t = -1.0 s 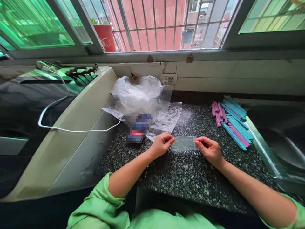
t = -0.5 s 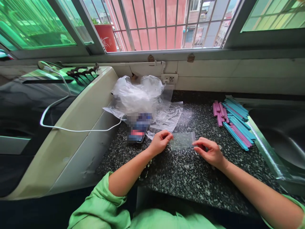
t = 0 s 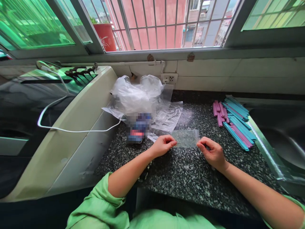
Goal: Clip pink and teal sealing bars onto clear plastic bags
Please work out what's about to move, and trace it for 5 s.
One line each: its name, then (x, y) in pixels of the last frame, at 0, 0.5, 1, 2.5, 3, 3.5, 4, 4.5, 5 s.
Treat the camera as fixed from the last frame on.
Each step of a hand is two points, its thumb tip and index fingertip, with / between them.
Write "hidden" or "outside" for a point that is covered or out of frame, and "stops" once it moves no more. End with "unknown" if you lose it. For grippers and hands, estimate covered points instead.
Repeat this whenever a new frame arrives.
small clear zip bag: (185, 138) (185, 138) (185, 137) (185, 165) (182, 153) (182, 155) (183, 155) stops
left hand: (180, 143)/(175, 146) (178, 141)/(173, 145) (179, 141)/(173, 145) (185, 152)/(181, 153) (180, 143)/(176, 146) (180, 144)/(176, 145) (182, 145)/(177, 146) (183, 145)/(178, 147) (184, 147)/(179, 147)
right hand: (198, 144)/(199, 149) (194, 145)/(195, 148) (197, 142)/(195, 144) (186, 151)/(186, 155) (190, 143)/(191, 146) (190, 146)/(191, 148) stops

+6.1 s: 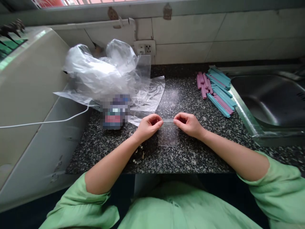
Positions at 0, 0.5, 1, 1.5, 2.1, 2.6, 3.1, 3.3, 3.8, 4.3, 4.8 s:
small clear zip bag: (168, 133) (166, 134) (167, 132) (167, 123) (169, 117) (166, 119) (166, 120) (165, 118) (165, 115) (163, 115) (164, 117)
pink sealing clip: (201, 78) (201, 78) (201, 78) (201, 78) (201, 78) (201, 76) (200, 79) (200, 73) (185, 111) (186, 109) (187, 107)
left hand: (165, 122)/(162, 124) (164, 122)/(163, 125) (165, 122)/(163, 123) (164, 120)/(161, 124) (170, 110)/(166, 117) (164, 111)/(162, 119) (165, 113)/(162, 120) (164, 112)/(162, 119) (163, 110)/(160, 114) stops
right hand: (173, 121)/(175, 124) (172, 122)/(173, 124) (174, 120)/(175, 123) (175, 118)/(175, 116) (188, 103)/(187, 105) (199, 76)/(203, 78) (199, 79)/(203, 80) (201, 78)/(203, 80) (192, 114)/(193, 116) (194, 109)/(192, 112) (193, 110)/(193, 110)

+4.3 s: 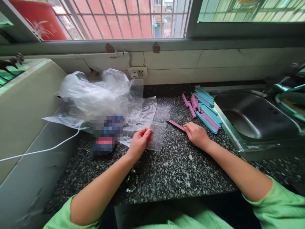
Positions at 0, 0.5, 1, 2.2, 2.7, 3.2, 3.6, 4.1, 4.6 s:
small clear zip bag: (155, 136) (156, 137) (157, 141) (156, 144) stops
pink sealing clip: (177, 126) (178, 124) (160, 134) (162, 136) stops
left hand: (153, 129)/(154, 134) (153, 131)/(154, 132) (152, 132)/(154, 137) (148, 127)/(156, 139) (154, 130)/(156, 141) (153, 130)/(155, 139) stops
right hand: (184, 127)/(184, 129) (184, 127)/(184, 128) (170, 139)/(168, 138) (174, 139)/(171, 137) (173, 140)/(171, 139) (173, 138)/(169, 137) stops

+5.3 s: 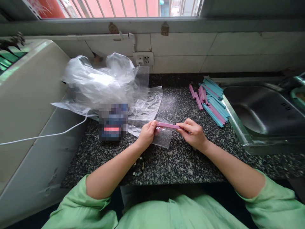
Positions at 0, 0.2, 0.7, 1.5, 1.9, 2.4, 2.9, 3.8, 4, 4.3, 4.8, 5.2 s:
pink sealing clip: (168, 125) (169, 124) (170, 124) (180, 123) (180, 122) (181, 122) (186, 117) (176, 124) (177, 125) (176, 125) (172, 124) (166, 124)
left hand: (158, 119)/(159, 129) (158, 119)/(157, 129) (157, 119)/(157, 128) (154, 117)/(155, 125) (153, 116)/(154, 124) (153, 116)/(155, 124) (162, 122)/(161, 125) (162, 123)/(159, 128) (161, 123)/(158, 129) (159, 122)/(158, 129) (160, 123)/(159, 129) (161, 124)/(160, 129)
right hand: (178, 128)/(175, 126) (179, 127)/(176, 125) (180, 126)/(177, 124) (183, 123)/(182, 121) (185, 121)/(183, 119) (182, 124)/(182, 122) (185, 118)/(185, 117) (177, 127)/(177, 125) stops

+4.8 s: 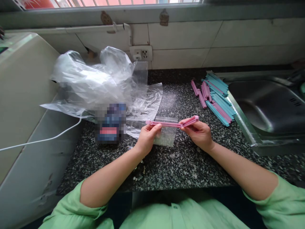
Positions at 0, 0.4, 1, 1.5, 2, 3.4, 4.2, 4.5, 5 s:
small clear zip bag: (165, 132) (166, 133) (167, 133) (167, 134) (169, 131) (167, 138) (172, 134) (169, 127) (168, 130)
pink sealing clip: (174, 125) (168, 125) (165, 126) (165, 125) (167, 123) (171, 128) (171, 125) (169, 119) (169, 122)
left hand: (161, 124)/(160, 130) (162, 125)/(161, 130) (168, 129)/(168, 130) (169, 129)/(168, 132) (168, 128)/(166, 128) (164, 126)/(165, 129) (167, 127)/(162, 130) (161, 122)/(158, 127) (163, 122)/(160, 125)
right hand: (182, 128)/(181, 125) (182, 128)/(182, 125) (183, 129)/(179, 127) (182, 129)/(177, 127) (184, 128)/(179, 125) (179, 132)/(180, 133) (181, 128)/(181, 129) (176, 133)/(177, 135) (179, 126)/(180, 119)

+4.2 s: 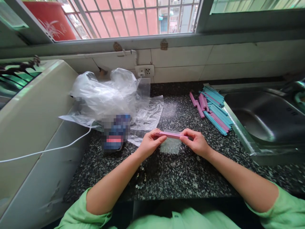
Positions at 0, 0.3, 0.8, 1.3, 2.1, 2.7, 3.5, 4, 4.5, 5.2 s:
small clear zip bag: (171, 142) (169, 136) (168, 139) (171, 132) (174, 89) stops
pink sealing clip: (171, 135) (169, 129) (169, 132) (174, 124) (181, 89) stops
crinkled clear plastic bag: (135, 138) (135, 138) (135, 138) (135, 138) (135, 138) (135, 138) (135, 138) (142, 137) (169, 133) (171, 141)
left hand: (167, 136)/(163, 139) (162, 132)/(159, 136) (164, 132)/(161, 134) (167, 135)/(164, 139) (171, 94)/(171, 93) (173, 92)/(169, 88) (143, 119)/(145, 118) (136, 120)/(138, 121) (157, 122)/(156, 128) (162, 131)/(159, 137)
right hand: (180, 137)/(180, 138) (176, 142)/(177, 143) (179, 135)/(179, 129) (182, 131)/(182, 132) (182, 95)/(182, 97) (179, 92)/(185, 91) (165, 110)/(165, 111) (141, 123)/(146, 120) (183, 130)/(181, 131) (184, 135)/(182, 135)

